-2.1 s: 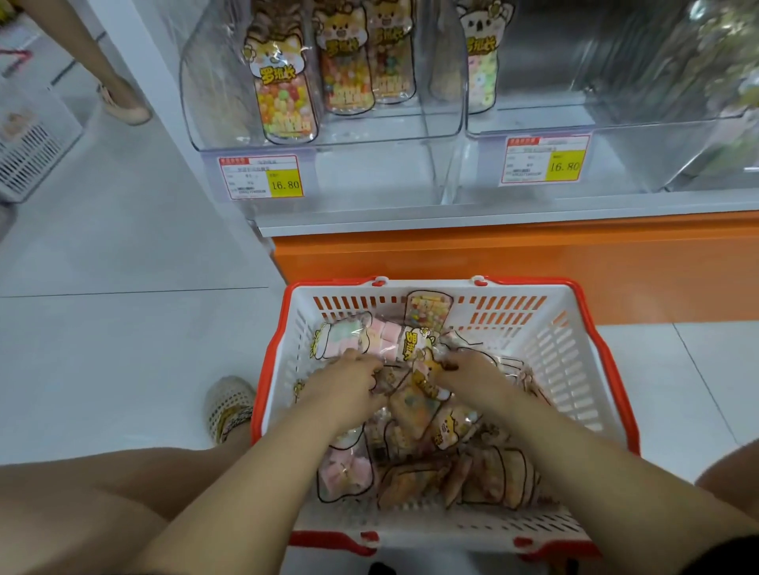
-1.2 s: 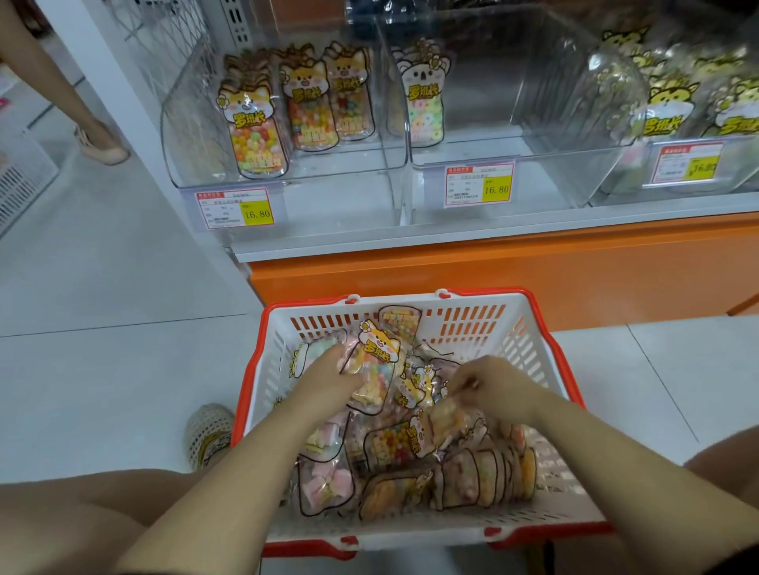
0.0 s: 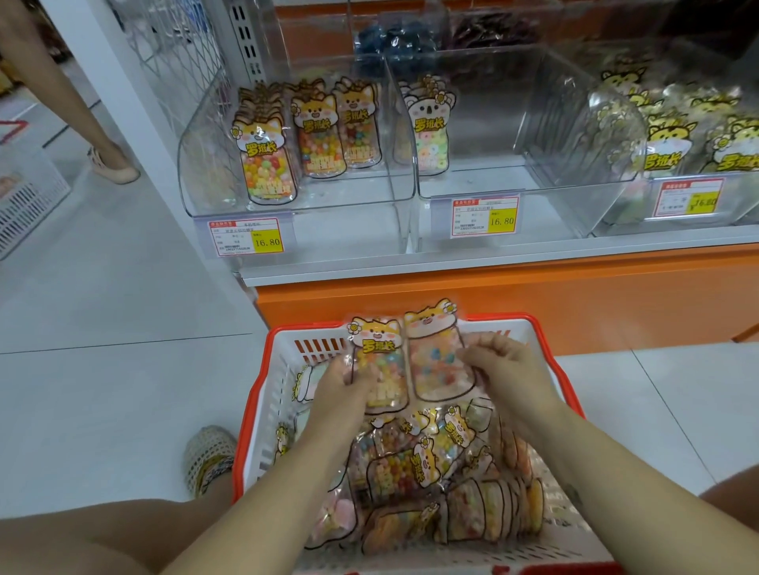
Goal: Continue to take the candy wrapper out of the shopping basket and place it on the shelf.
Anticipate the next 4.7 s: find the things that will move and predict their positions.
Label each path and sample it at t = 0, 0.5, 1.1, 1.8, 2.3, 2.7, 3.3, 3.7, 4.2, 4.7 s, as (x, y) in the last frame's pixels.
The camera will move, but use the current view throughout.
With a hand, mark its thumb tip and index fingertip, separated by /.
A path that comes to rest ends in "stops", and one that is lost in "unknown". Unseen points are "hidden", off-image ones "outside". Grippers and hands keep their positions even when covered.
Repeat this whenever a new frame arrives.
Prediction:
fox-print colorful candy packet: (378, 365) (385, 365) (338, 385) (332, 377) (393, 371) (434, 385) (413, 330) (339, 126) (336, 137) (362, 156)
fox-print colorful candy packet: (438, 352) (395, 369) (341, 385) (335, 378) (395, 370) (440, 385) (413, 330) (337, 123) (335, 136) (362, 155)
fox-print colorful candy packet: hidden hidden (406, 475) (425, 441) (471, 385) (462, 386) (413, 326) (339, 126) (336, 137) (362, 156)
left hand: (380, 364)/(372, 354) (401, 359)/(385, 354) (340, 384)/(333, 377) (334, 376)/(324, 365) (387, 381)/(383, 363) (428, 385)/(431, 378) (428, 347)/(406, 289) (351, 172)/(320, 120) (344, 166)/(312, 144) (355, 179)/(329, 156)
right hand: (456, 358)/(458, 350) (417, 362)/(397, 365) (424, 465)/(437, 453) (440, 417)/(450, 409) (476, 352)/(470, 338) (456, 339)/(459, 316) (422, 318)/(406, 305) (353, 138)/(350, 107) (396, 133)/(392, 124) (391, 118)/(375, 100)

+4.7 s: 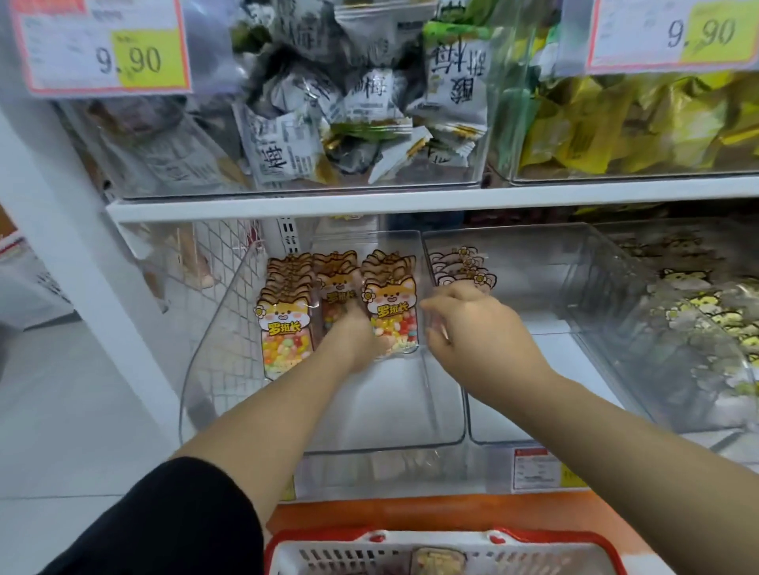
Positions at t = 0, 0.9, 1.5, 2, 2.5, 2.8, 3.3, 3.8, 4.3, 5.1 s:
left hand: (383, 344)/(356, 313) (403, 319)/(351, 306) (409, 333)/(345, 311) (414, 387)/(410, 351) outside outside outside outside/(352, 567) outside outside/(370, 573)
right hand: (432, 321)/(413, 294) (429, 317)/(413, 305) (429, 322)/(413, 307) (429, 399)/(422, 350) outside outside outside outside outside outside

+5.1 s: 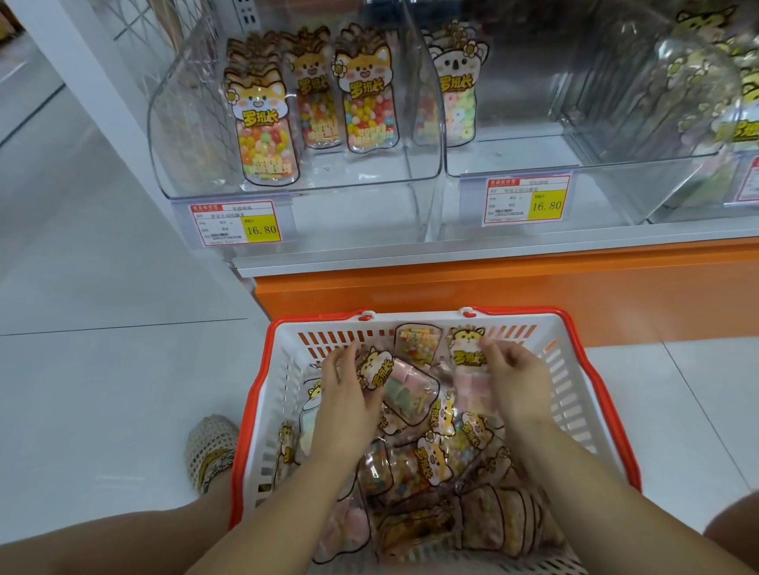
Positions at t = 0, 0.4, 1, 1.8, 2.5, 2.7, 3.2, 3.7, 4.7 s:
pink marshmallow packet: (473, 373) (409, 381) (408, 423) (453, 390) (532, 369) (640, 305) outside outside outside
green pastel marshmallow packet: (315, 415) (323, 413) (334, 418) (345, 387) (548, 387) (700, 316) outside outside outside
left hand: (378, 387)/(360, 345) (333, 412)/(329, 381) (355, 451)/(334, 420) (345, 370)/(346, 358) (559, 372)/(494, 284) (716, 304)/(542, 209) outside outside outside
right hand: (487, 340)/(480, 347) (411, 350)/(407, 356) (423, 381)/(429, 399) (478, 358)/(499, 381) (589, 278)/(581, 333) (640, 305)/(655, 280) outside outside (744, 141)/outside

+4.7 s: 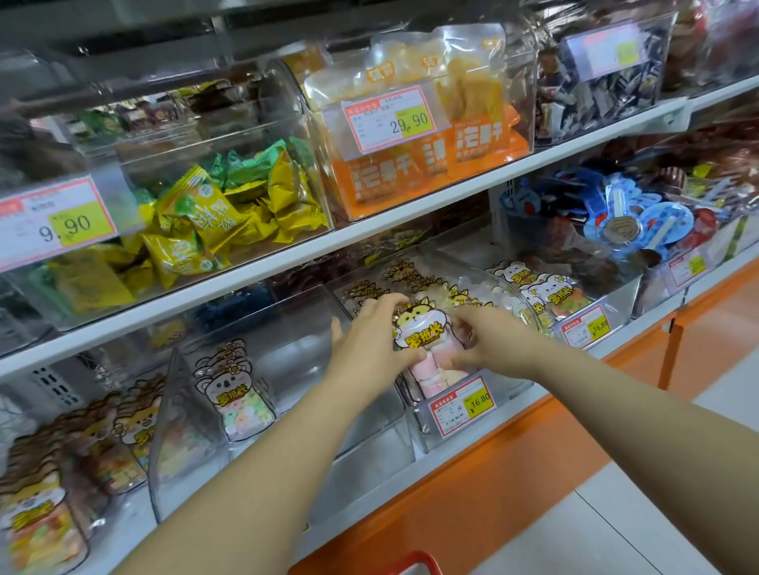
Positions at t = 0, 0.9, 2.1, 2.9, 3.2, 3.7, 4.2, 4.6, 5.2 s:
pink marshmallow packet: (429, 350) (432, 358) (439, 370) (442, 374) (440, 377) (440, 377) (440, 377) (429, 380) (427, 379)
green pastel marshmallow packet: (425, 347) (427, 351) (436, 363) hidden hidden hidden hidden hidden hidden
left hand: (430, 351)/(409, 299) (426, 386)/(422, 337) (422, 349)/(410, 357) (409, 349)/(405, 353) (407, 359)/(402, 365) (411, 357)/(395, 362) (417, 332)/(407, 354) (414, 347)/(404, 329) (408, 354)/(390, 349)
right hand: (442, 371)/(466, 347) (454, 370)/(445, 343) (451, 380)/(452, 355) (452, 340)/(464, 358) (452, 340)/(455, 359) (435, 344)/(455, 360) (432, 355)/(433, 348) (448, 380)/(431, 365) (438, 387)/(437, 369)

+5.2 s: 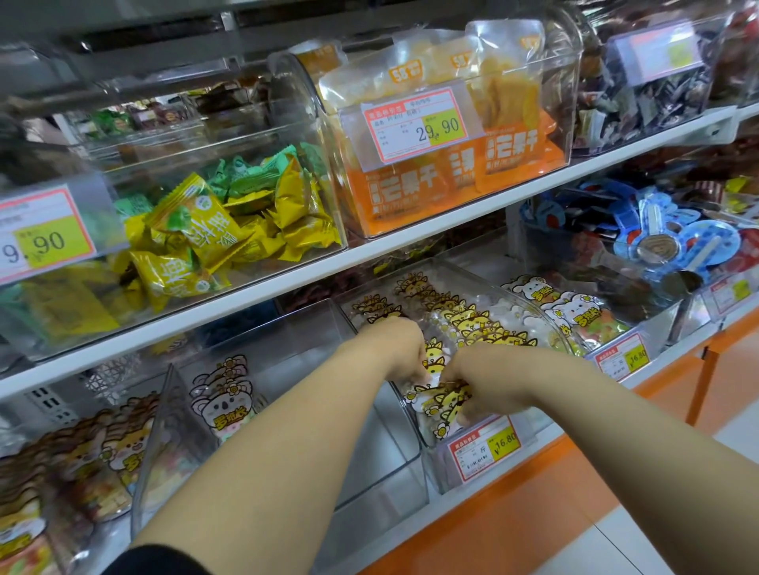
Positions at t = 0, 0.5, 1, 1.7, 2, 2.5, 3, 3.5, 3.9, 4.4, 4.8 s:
pink marshmallow packet: (444, 410) (447, 413) (439, 412) (461, 415) stops
left hand: (423, 379)/(404, 374) (427, 370)/(412, 380) (413, 344)/(420, 338) (399, 355)/(396, 361) (378, 328)/(387, 338) (386, 326)/(385, 333) (389, 328)/(388, 338) (387, 331)/(399, 326) (372, 319)/(381, 314) stops
right hand: (456, 420)/(455, 398) (456, 417)/(452, 398) (442, 409)/(423, 387) (429, 340)/(408, 347) (438, 347)/(407, 355) (415, 330)/(407, 336) (396, 334)/(404, 318) (408, 328)/(406, 314) (413, 330)/(408, 337) (414, 324)/(403, 319) (403, 330)/(404, 324)

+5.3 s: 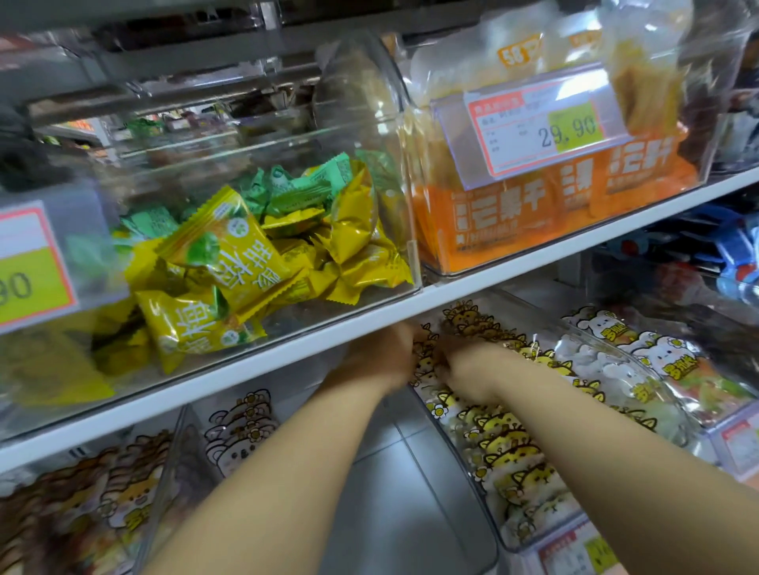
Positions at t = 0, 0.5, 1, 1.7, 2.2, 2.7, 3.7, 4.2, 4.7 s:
left hand: (410, 354)/(426, 351) (409, 480)/(433, 445) outside outside outside outside unknown
right hand: (449, 373)/(440, 355) (437, 500)/(410, 478) outside outside outside outside unknown

